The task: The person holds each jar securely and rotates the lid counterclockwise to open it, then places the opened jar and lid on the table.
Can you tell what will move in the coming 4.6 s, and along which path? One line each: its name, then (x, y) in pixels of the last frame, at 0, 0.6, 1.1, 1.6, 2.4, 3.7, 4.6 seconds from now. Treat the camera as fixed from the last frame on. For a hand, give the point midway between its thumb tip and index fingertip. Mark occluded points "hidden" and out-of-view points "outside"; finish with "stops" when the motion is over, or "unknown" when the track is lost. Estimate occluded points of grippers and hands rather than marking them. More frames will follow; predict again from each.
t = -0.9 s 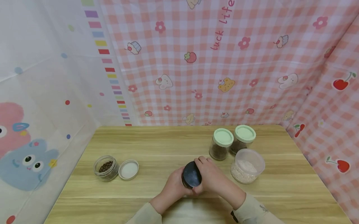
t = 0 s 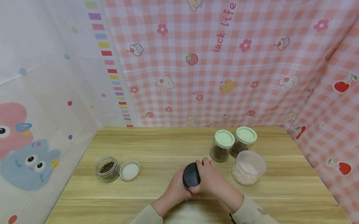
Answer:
right hand: (191, 171) (191, 173) (191, 174) (188, 177) (185, 177) (190, 173) (189, 174)

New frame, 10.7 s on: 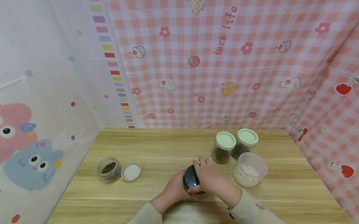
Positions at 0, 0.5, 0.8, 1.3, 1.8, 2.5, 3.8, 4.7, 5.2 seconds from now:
pink-labeled jar of brown pellets: (193, 190) (193, 191) (194, 189) (198, 183) (197, 183) (197, 183) (195, 182) (177, 171) (168, 165)
black round lid: (193, 178) (193, 179) (197, 175) (218, 178) (219, 184) (219, 188) (216, 184) (197, 172) (189, 166)
left hand: (194, 180) (194, 180) (194, 181) (193, 182) (193, 182) (194, 181) (190, 180) (175, 170) (167, 165)
right hand: (188, 173) (189, 176) (195, 171) (214, 174) (216, 180) (222, 184) (215, 181) (197, 170) (188, 165)

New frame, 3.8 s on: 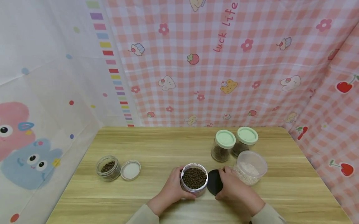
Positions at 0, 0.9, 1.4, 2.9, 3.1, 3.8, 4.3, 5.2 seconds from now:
pink-labeled jar of brown pellets: (194, 181) (177, 170) (168, 163) (150, 143) (148, 142) stops
black round lid: (216, 182) (197, 171) (188, 165) (169, 146) (168, 146) (165, 145) (165, 145) (168, 146)
left hand: (189, 178) (174, 169) (166, 164) (151, 147) (149, 146) (147, 144) (147, 144) (145, 142)
right hand: (214, 180) (196, 169) (188, 164) (171, 146) (170, 146) (167, 145) (166, 144) (171, 148)

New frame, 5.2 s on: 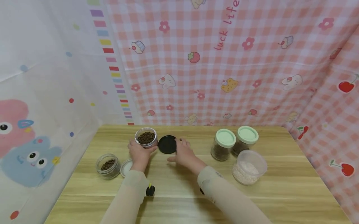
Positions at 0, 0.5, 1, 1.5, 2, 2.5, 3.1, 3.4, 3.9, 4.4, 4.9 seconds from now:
clear plastic jar of oats: (248, 171) (248, 171) (248, 171) (248, 171) (248, 171) (248, 171) (248, 172) (248, 173) (241, 178) (231, 179) (218, 179)
translucent plastic lid: (252, 162) (252, 162) (252, 162) (252, 162) (252, 162) (252, 162) (252, 163) (251, 165) (244, 170) (234, 171) (220, 171)
left hand: (145, 140) (151, 137) (182, 158) (201, 166) (222, 168) (231, 166) (237, 165) (237, 166) (231, 170) (220, 173) (208, 173)
right hand: (171, 146) (188, 164) (216, 175) (258, 168) (264, 164) (256, 165) (253, 165) (252, 167) (246, 172) (236, 175) (223, 175)

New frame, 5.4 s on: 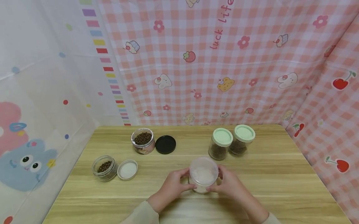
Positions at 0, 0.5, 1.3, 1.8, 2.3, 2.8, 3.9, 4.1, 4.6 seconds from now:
clear plastic jar of oats: (203, 179) (192, 180) (186, 180) (186, 179) (185, 181) stops
translucent plastic lid: (204, 171) (193, 172) (187, 171) stops
left hand: (194, 173) (183, 175) (177, 174) (180, 172) (185, 172) stops
right hand: (207, 175) (197, 176) (191, 174) (188, 167) (182, 167) (182, 169) (179, 169) (177, 174) (177, 166)

